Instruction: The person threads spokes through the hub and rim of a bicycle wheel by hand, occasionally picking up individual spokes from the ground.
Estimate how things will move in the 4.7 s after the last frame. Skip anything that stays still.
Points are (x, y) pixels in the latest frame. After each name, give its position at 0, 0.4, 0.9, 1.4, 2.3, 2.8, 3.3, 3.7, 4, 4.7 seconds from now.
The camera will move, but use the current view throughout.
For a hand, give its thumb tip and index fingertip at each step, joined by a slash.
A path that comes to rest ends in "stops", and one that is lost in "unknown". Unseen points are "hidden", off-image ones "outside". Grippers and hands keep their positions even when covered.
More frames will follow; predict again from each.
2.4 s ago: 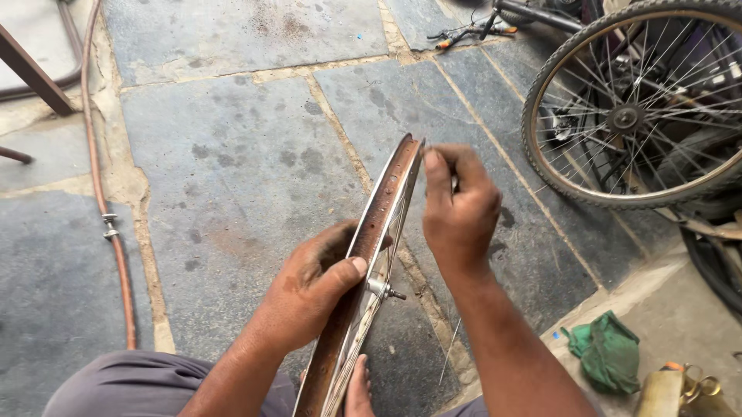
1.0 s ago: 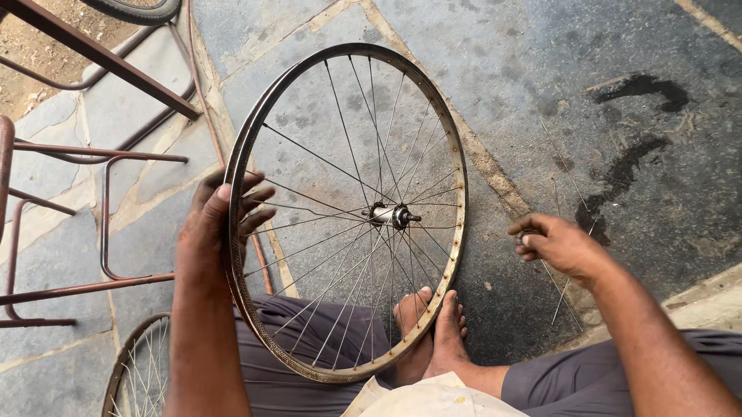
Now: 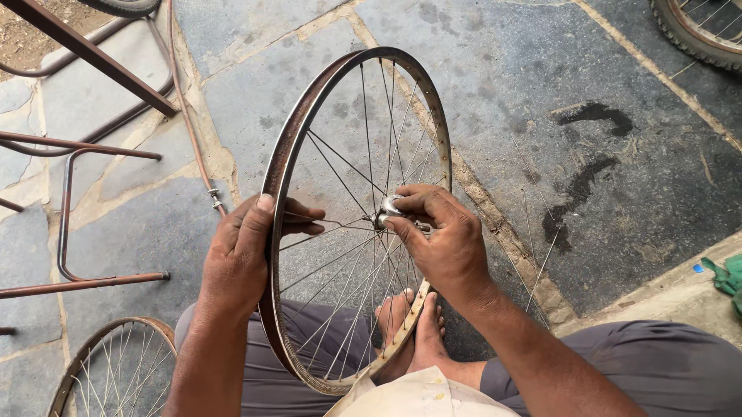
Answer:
rusty spoked bicycle wheel without tire: (359, 220) (370, 221) (384, 224) (384, 228) (379, 227) (384, 240) (384, 237) (376, 235) stops
round silver spoke wrench: (393, 206) (431, 211) (439, 230) (463, 226) (446, 242) (457, 243) (429, 236) (387, 217) (363, 209) (326, 208)
left hand: (267, 195)/(303, 207) (318, 286)/(318, 256) (345, 331)/(340, 295) (360, 224)/(342, 201) (359, 332)/(324, 292) (349, 233)/(339, 222) (340, 218)/(338, 199) (301, 192)/(323, 180) (304, 195)/(318, 178) (304, 195)/(314, 178)
right hand: (386, 227)/(395, 209) (425, 227)/(434, 212) (433, 244)/(442, 229) (454, 240)/(465, 225) (443, 253)/(451, 238) (452, 257)/(460, 240) (421, 254)/(431, 237) (379, 239)/(389, 220) (349, 230)/(366, 213) (334, 211)/(313, 198)

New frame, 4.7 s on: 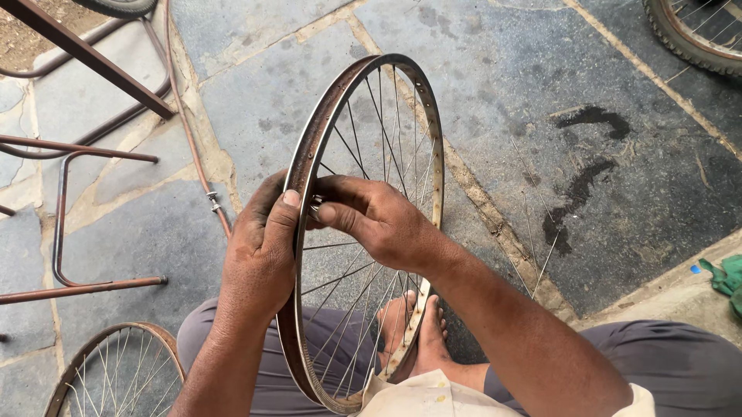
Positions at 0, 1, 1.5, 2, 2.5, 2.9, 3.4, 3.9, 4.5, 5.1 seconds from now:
rusty spoked bicycle wheel without tire: (363, 232) (364, 241) (367, 251) (372, 247) (370, 253) (367, 258) (371, 249) (365, 250) (376, 252) (370, 252)
round silver spoke wrench: (317, 207) (357, 210) (356, 216) (354, 223) (361, 223) (356, 212) (396, 186) (333, 295) (353, 249) (367, 233)
left hand: (293, 194)/(304, 176) (318, 209)/(325, 167) (326, 207)/(335, 171) (328, 203)/(337, 171) (330, 210)/(330, 177) (321, 213)/(327, 185) (306, 245)/(340, 257) (298, 314)/(296, 277) (328, 225)/(334, 196) (313, 221)/(329, 199)
right hand: (324, 211)/(304, 196) (332, 206)/(358, 180) (350, 211)/(366, 187) (349, 226)/(349, 195) (329, 223)/(339, 209) (325, 217)/(340, 198) (400, 190)/(404, 185) (344, 286)/(333, 277) (342, 258)/(327, 223) (329, 229)/(356, 221)

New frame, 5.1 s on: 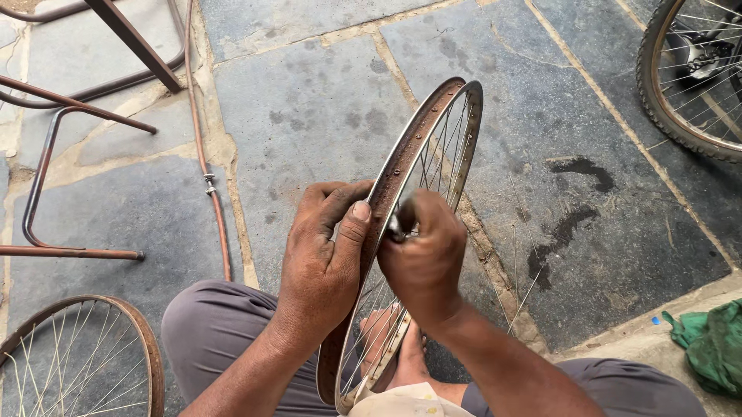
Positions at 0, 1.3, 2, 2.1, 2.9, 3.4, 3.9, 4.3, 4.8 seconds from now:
rusty spoked bicycle wheel without tire: (398, 246) (400, 236) (384, 228) (378, 226) (387, 215) stops
round silver spoke wrench: (398, 227) hidden hidden hidden hidden hidden hidden hidden (522, 266)
thin metal spoke: hidden (434, 251) (463, 266) (466, 268) (458, 247) (493, 256) (526, 265) (549, 271) hidden
left hand: (360, 205)/(372, 188) (340, 192)/(337, 189) (285, 174)/(280, 176) (276, 170)/(271, 172) (357, 232)/(358, 242) (311, 223)/(319, 227) (431, 248)/(429, 238) (503, 289)/(496, 272) (379, 289)/(379, 282)
right hand: (362, 218)/(389, 215) (441, 259)/(438, 261) (436, 306)/(437, 305) (502, 275)/(491, 279) (437, 249)/(427, 259) (453, 278)/(462, 275) (494, 238)/(503, 244) (562, 306)/(561, 303) (517, 263)/(512, 261)

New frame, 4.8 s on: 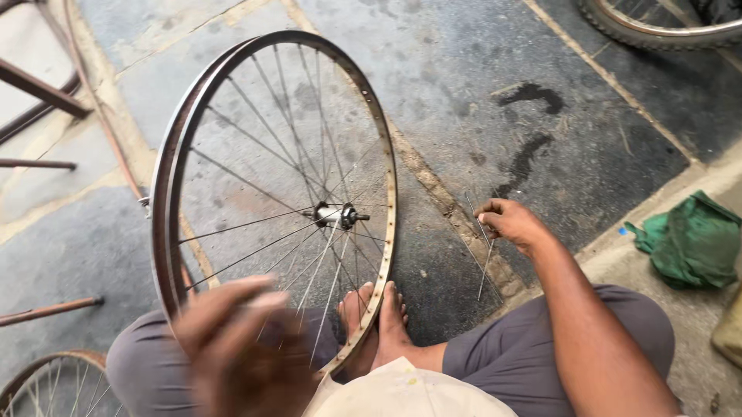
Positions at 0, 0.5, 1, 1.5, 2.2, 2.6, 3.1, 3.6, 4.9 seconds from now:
rusty spoked bicycle wheel without tire: (284, 214) (303, 219) (313, 234) (287, 240) (277, 241) (245, 248) (218, 271) (237, 259) (306, 223)
round silver spoke wrench: (481, 217) (451, 239) (384, 223) (317, 225) (258, 243) (251, 231) (286, 265) (323, 180) (407, 201)
thin metal spoke: hidden hidden hidden (280, 231) hidden hidden hidden hidden (284, 183)
left hand: (285, 306)/(272, 303) (270, 320)/(264, 266) (273, 298)/(264, 208) (205, 263)/(213, 208) (204, 255)/(225, 214) (207, 254)/(220, 208) (235, 258)/(240, 213) (233, 261)/(239, 233) (264, 200)/(281, 189)
right hand: (475, 215)/(470, 214) (450, 235)/(442, 227) (386, 242)/(392, 221) (307, 249)/(317, 233) (236, 217)/(231, 223) (236, 241)/(255, 222) (269, 251)/(270, 236) (295, 197)/(326, 189) (408, 186)/(402, 182)

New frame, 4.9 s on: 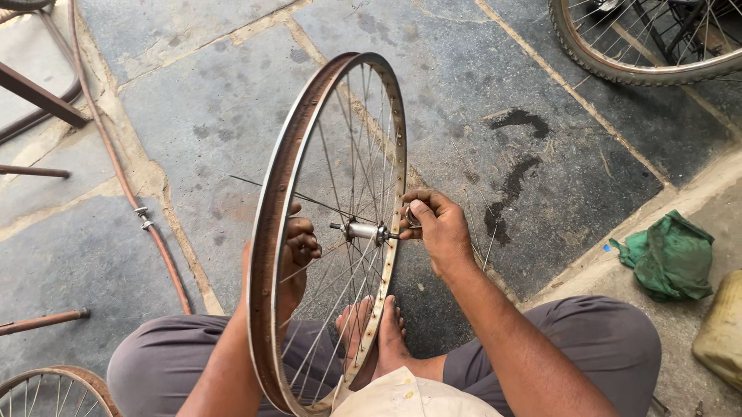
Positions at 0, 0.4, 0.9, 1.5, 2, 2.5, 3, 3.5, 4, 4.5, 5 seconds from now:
rusty spoked bicycle wheel without tire: (336, 232) (343, 227) (344, 222) (344, 216) (344, 216) (344, 216) (344, 216) (318, 220) (331, 222) (341, 239) (341, 236)
round silver spoke wrench: (413, 215) hidden hidden hidden hidden hidden hidden hidden (446, 233) (436, 247) (374, 219)
thin metal spoke: (296, 196) (311, 193) (326, 204) (327, 205) (373, 222) (483, 224) (477, 219) (470, 214) hidden hidden hidden
left hand: (282, 211)/(296, 202) (324, 202)/(331, 195) (349, 157)/(364, 155) (318, 178)/(320, 190) (333, 205)/(333, 220) (173, 189)/(167, 148) (411, 314)/(420, 278) (284, 320)/(245, 263) (302, 323)/(290, 235) (312, 289)/(304, 199) (306, 287)/(288, 188)
right hand: (414, 201)/(408, 198) (352, 222)/(357, 206) (358, 201)/(363, 194) (397, 203)/(392, 195) (429, 229)/(417, 220) (514, 245)/(514, 238) (410, 281)/(401, 293) (476, 237)/(474, 225) (437, 236)/(440, 229) (436, 241)/(430, 235) (371, 243)/(379, 226)

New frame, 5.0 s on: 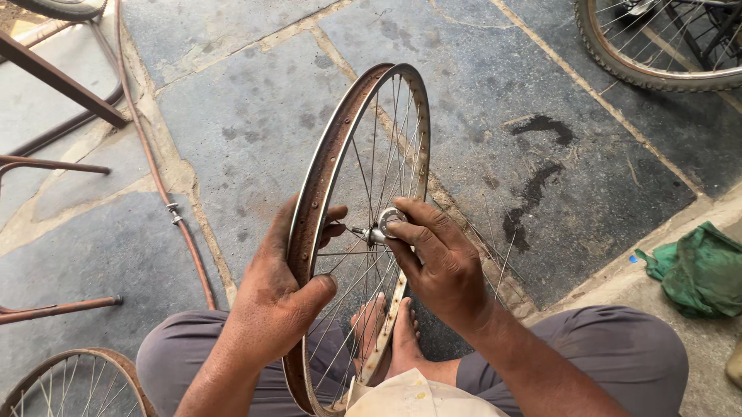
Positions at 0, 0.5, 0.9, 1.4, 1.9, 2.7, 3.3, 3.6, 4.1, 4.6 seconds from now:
rusty spoked bicycle wheel without tire: (359, 236) (344, 237) (346, 234) (347, 234) (348, 234) (349, 242) (352, 241) (350, 240) (341, 234) (338, 229)
round silver spoke wrench: (392, 222) (355, 217) (361, 220) (344, 221) (336, 214) (336, 216) (334, 214) (326, 221) (398, 200) hidden
left hand: (325, 284)/(310, 190) (314, 268)/(300, 196) (314, 268)/(303, 198) (316, 269)/(303, 199) (317, 270)/(307, 196) (323, 256)/(308, 197) (307, 238)/(307, 194) (304, 213)/(312, 194) (265, 168)/(261, 163) (347, 238)/(334, 220)
right hand: (388, 245)/(396, 229) (342, 240)/(357, 225) (338, 240)/(363, 226) (333, 243)/(349, 226) (344, 209)/(329, 201) (314, 214)/(338, 208) (340, 200)/(322, 200) (321, 199)/(316, 199) (402, 197)/(393, 190) (378, 227)/(377, 213)

